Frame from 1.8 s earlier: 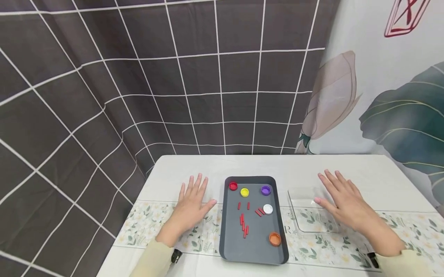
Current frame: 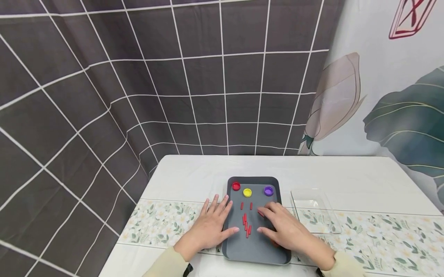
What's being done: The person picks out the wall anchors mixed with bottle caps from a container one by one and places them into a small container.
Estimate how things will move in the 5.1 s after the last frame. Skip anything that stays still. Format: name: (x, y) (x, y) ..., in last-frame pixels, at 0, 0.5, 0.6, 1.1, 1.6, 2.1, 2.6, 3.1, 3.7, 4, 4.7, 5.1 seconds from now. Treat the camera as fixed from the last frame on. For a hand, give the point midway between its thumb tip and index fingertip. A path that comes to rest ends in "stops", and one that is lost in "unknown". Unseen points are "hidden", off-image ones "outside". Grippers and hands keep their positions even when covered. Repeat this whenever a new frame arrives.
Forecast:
red wall anchor: (250, 230) (250, 230) (250, 230) (250, 230) (250, 228) (250, 228) (251, 228) (253, 227) (287, 210) (301, 205) (309, 204) (308, 204)
right hand: (260, 221) (254, 229) (254, 229) (254, 231) (254, 230) (254, 229) (254, 230) (256, 230) (289, 213) (304, 209) (312, 206) (306, 204)

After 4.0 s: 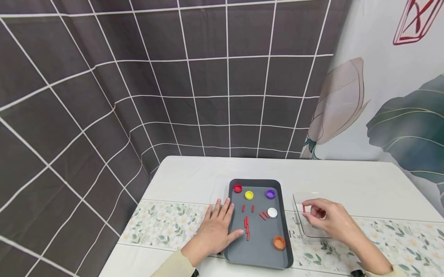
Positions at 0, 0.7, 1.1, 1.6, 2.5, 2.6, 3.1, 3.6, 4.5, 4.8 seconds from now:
red wall anchor: (248, 237) (248, 237) (248, 237) (248, 237) (248, 237) (248, 237) (248, 237) (249, 236) (261, 224) (272, 215)
right hand: (307, 212) (315, 209) (309, 208) (276, 217) (252, 239) (252, 240) (251, 241) (251, 240) (263, 227) (276, 220)

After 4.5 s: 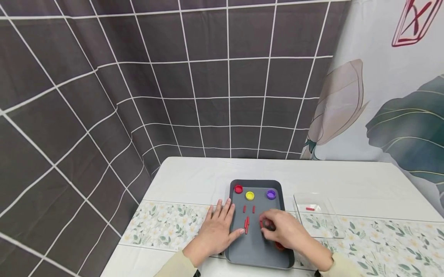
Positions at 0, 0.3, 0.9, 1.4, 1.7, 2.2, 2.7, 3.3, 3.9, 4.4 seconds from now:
red wall anchor: (262, 225) (273, 215) (303, 208) (310, 209) hidden hidden hidden hidden hidden hidden
right hand: (264, 228) (277, 220) (308, 210) (315, 209) (304, 209) (281, 214) (269, 219) (269, 219) (268, 217) (269, 213)

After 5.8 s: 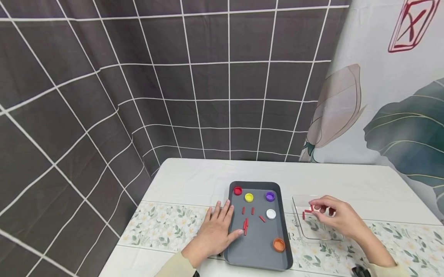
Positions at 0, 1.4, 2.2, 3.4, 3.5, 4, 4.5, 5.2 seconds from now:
red wall anchor: (312, 208) hidden hidden hidden hidden (307, 222) stops
red wall anchor: (262, 219) (262, 219) (263, 219) (277, 206) (283, 206) (308, 207) (321, 210) (319, 213)
right hand: (316, 211) (268, 218) (264, 222) (280, 208) (287, 208) (313, 210) (326, 212) (301, 205)

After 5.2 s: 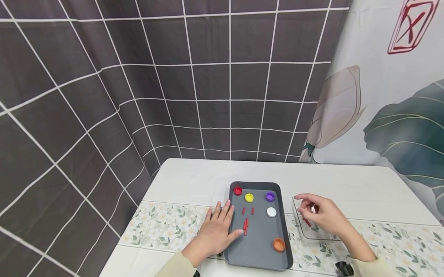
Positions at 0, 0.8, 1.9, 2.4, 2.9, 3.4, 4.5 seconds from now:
red wall anchor: (253, 211) (253, 211) (253, 211) (254, 211) (262, 203) (286, 202) (321, 209)
right hand: (301, 206) (265, 210) (255, 213) (257, 211) (266, 206) (290, 204) (326, 211)

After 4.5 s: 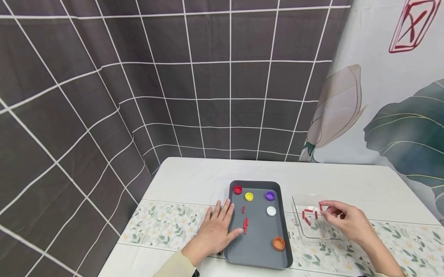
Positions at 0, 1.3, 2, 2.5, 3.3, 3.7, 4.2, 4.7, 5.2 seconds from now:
red wall anchor: (321, 209) hidden (312, 220) stops
red wall anchor: (247, 221) (247, 221) (247, 221) (247, 221) (248, 220) (256, 218) (281, 212) (302, 211) (318, 213)
right hand: (325, 210) (276, 211) (257, 219) (252, 224) (252, 223) (260, 221) (285, 216) (307, 215) (323, 215)

